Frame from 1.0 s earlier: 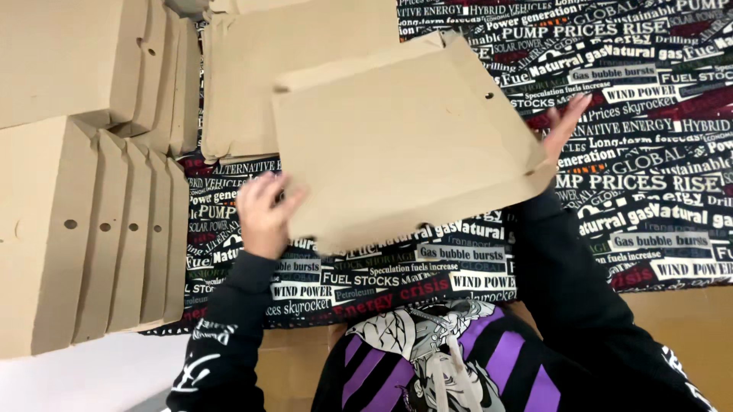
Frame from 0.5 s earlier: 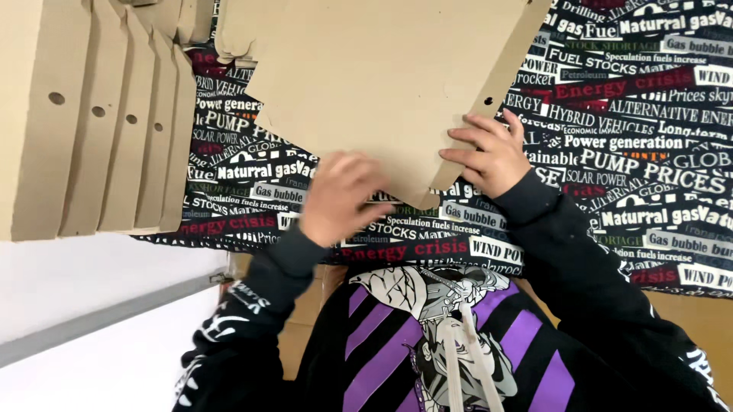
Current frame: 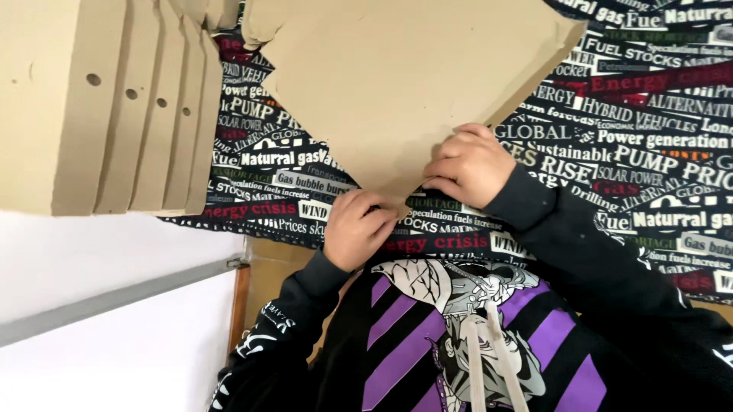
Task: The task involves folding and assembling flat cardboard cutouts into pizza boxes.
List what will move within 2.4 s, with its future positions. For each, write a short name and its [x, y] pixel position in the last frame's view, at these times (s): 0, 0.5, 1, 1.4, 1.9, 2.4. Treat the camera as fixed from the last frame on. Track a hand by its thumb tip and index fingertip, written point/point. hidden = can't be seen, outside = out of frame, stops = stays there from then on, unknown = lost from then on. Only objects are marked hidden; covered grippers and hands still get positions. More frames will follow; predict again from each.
flat cardboard pizza box cutout: [412, 63] [427, 71] [435, 70] [443, 61] [399, 75] [388, 77]
left hand: [397, 212]/[395, 213] [396, 201]/[395, 198] [396, 203]/[395, 201] [356, 186]/[365, 181] [348, 180]/[360, 163] [365, 214]/[364, 211]
right hand: [424, 183]/[426, 175] [406, 196]/[416, 187] [403, 202]/[409, 194] [439, 192]/[435, 172] [447, 198]/[445, 158] [386, 211]/[383, 195]

